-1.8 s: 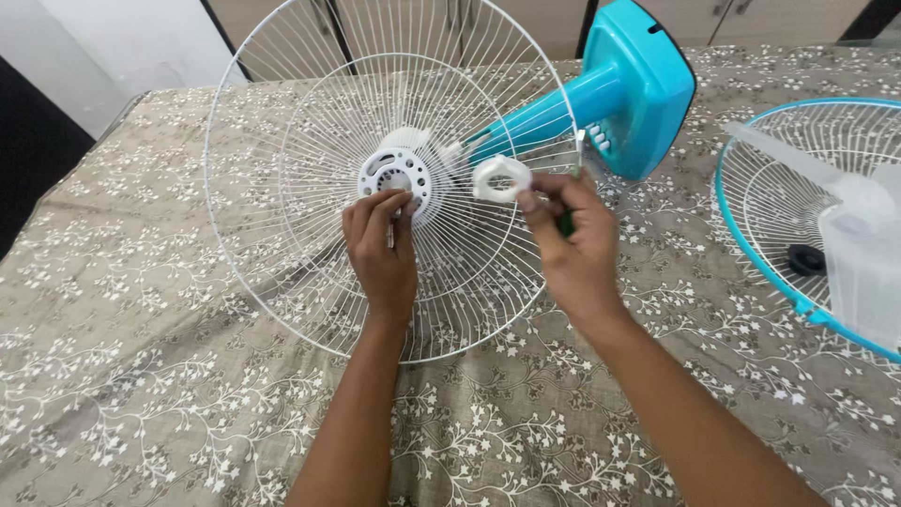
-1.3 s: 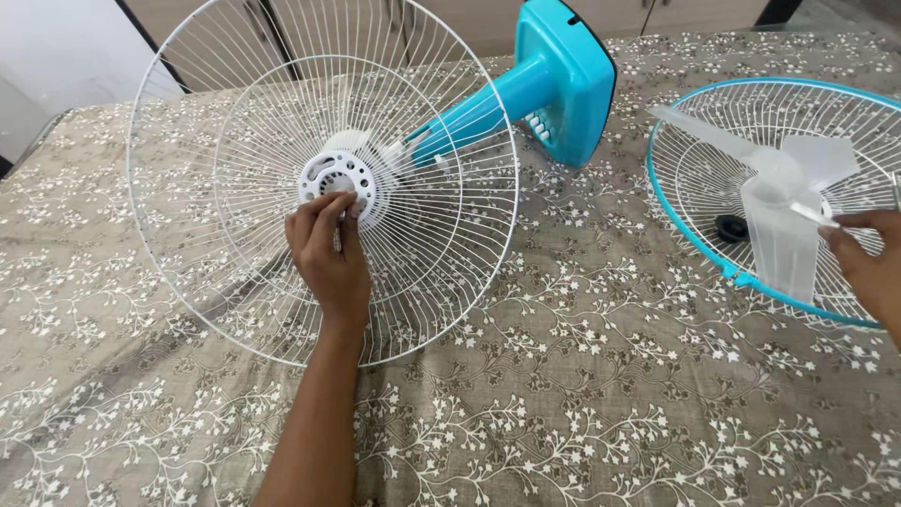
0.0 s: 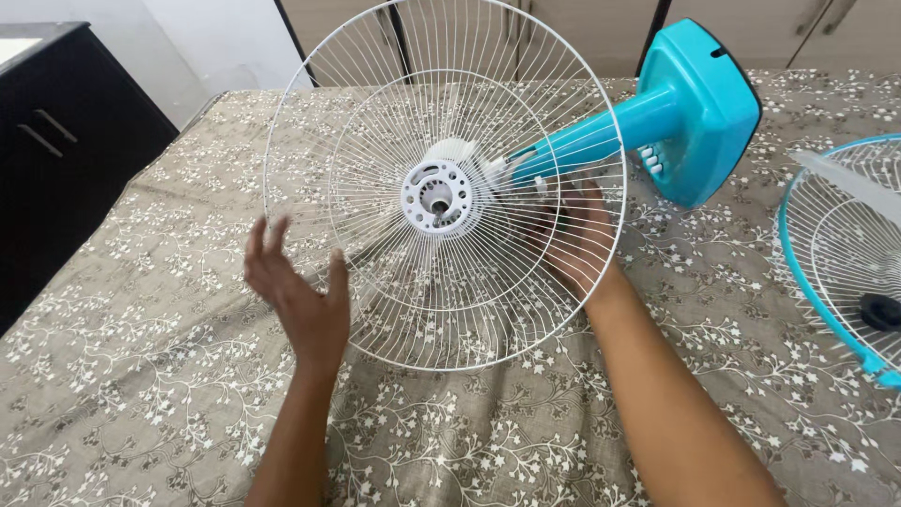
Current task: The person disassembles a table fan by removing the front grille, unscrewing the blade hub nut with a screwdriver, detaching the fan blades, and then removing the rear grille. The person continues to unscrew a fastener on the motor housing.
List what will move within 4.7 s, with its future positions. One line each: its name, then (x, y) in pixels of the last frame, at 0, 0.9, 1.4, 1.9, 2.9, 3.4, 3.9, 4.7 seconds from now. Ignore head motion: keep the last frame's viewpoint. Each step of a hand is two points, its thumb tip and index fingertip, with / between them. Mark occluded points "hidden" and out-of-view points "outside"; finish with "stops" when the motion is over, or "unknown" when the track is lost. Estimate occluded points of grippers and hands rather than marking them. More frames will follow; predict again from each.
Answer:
white wire fan grille: (436, 197) (440, 213) (443, 216) (452, 236) (224, 170) (280, 199) (284, 215) (283, 220)
turquoise fan stand with white motor: (574, 145) (561, 155) (559, 154) (577, 144) (575, 159) (574, 161) (577, 163) (578, 173)
left hand: (338, 255)/(282, 222) (291, 272)/(325, 269) (307, 271)/(321, 263) (303, 268)/(313, 258) (198, 308)/(195, 298) (227, 298)/(221, 299) (259, 289)/(206, 315) (328, 287)/(222, 279)
right hand: (577, 173)/(548, 172) (566, 175)/(534, 181) (564, 179)/(532, 185) (568, 178)/(535, 182) (560, 178)/(534, 187) (559, 175)/(536, 184) (554, 176)/(532, 186) (540, 183)/(532, 185)

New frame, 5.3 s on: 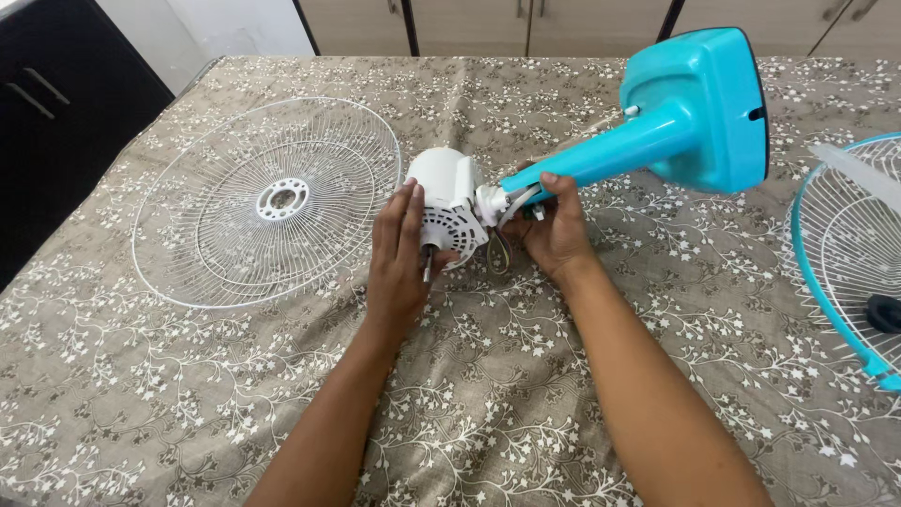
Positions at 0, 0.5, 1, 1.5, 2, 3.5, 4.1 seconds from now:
turquoise fan stand with white motor: (580, 162) (568, 155) (591, 176) (591, 152) (579, 163) (538, 126) (542, 132)
green-handled screwdriver: hidden (549, 204) (577, 216) (527, 219) hidden (539, 236) (512, 255)
left hand: (462, 254)/(417, 188) (458, 249)/(410, 187) (480, 243)/(462, 173) (482, 198)/(462, 122) (472, 289)/(432, 188) (474, 245)/(397, 171) (478, 239)/(436, 183)
right hand: (549, 177)/(521, 169) (551, 149)/(538, 167) (586, 175)/(569, 173) (547, 159)/(515, 163) (568, 174)/(518, 168) (532, 246)/(530, 229) (500, 258)/(491, 238)

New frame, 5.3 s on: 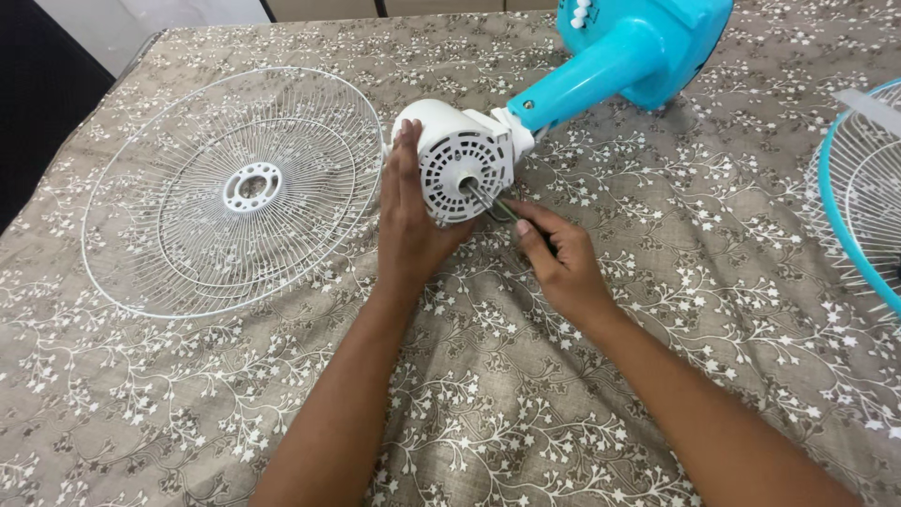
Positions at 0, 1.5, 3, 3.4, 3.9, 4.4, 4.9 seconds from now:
green-handled screwdriver: (515, 218) (514, 229) (505, 228) (501, 223) (510, 229) (508, 225) (492, 224)
left hand: (486, 206)/(409, 128) (484, 212)/(424, 131) (484, 212)/(422, 131) (488, 212)/(425, 131) (486, 212)/(427, 132) stops
right hand: (515, 229)/(500, 207) (505, 235)/(499, 215) (498, 238)/(494, 218) (499, 239)/(493, 216) (500, 230)/(497, 220) (502, 230)/(501, 219) (494, 240)/(495, 223)

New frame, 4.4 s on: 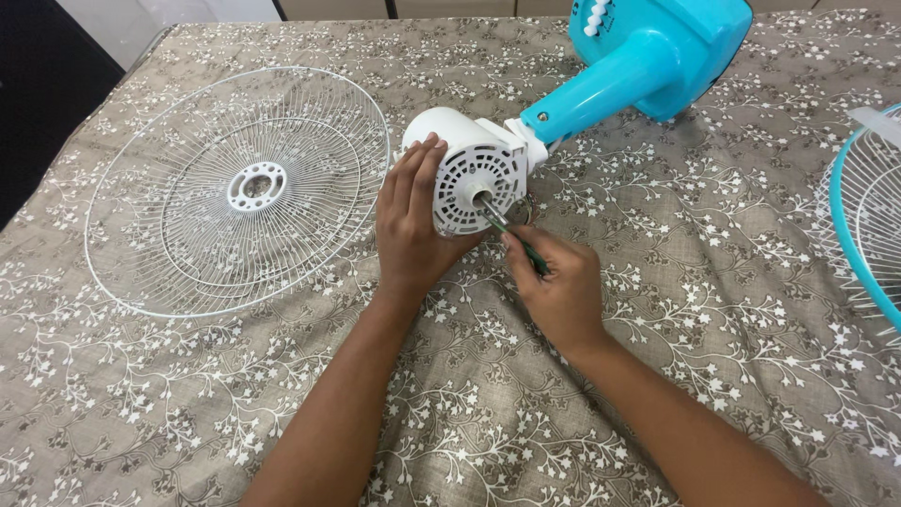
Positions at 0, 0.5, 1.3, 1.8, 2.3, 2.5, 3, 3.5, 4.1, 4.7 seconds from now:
right hand: (508, 243)/(507, 232) (500, 253)/(501, 236) (515, 236)/(509, 242) (517, 236)/(512, 238) (516, 237)/(512, 237) (518, 238)/(514, 240) (516, 244)/(511, 248) (503, 240)/(520, 245) stops

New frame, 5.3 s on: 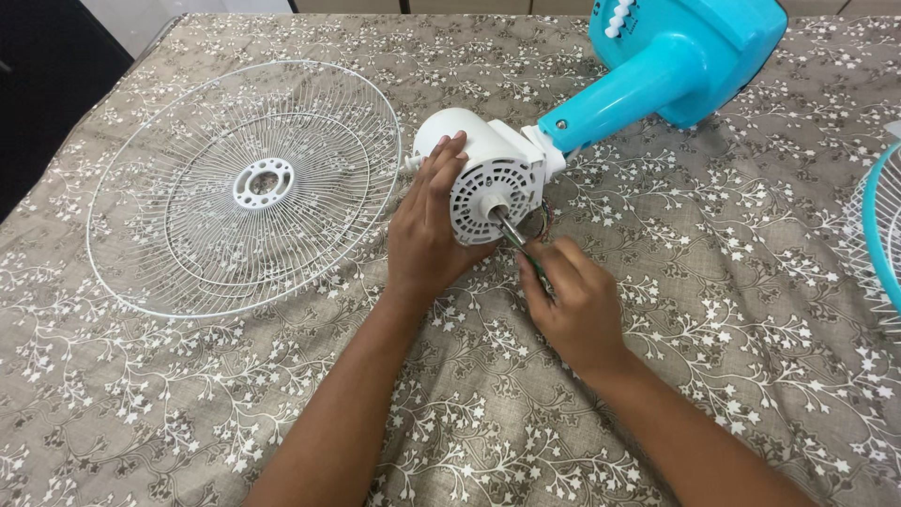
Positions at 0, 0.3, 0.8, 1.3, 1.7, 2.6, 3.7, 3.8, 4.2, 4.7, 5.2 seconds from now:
right hand: (521, 263)/(527, 249) (512, 273)/(509, 249) (520, 265)/(528, 254) (524, 262)/(528, 249) (522, 265)/(528, 246) (524, 260)/(529, 239) (527, 258)/(531, 247) (527, 260)/(531, 245) (523, 260)/(527, 241) (522, 261)/(524, 243) (521, 262)/(523, 251)

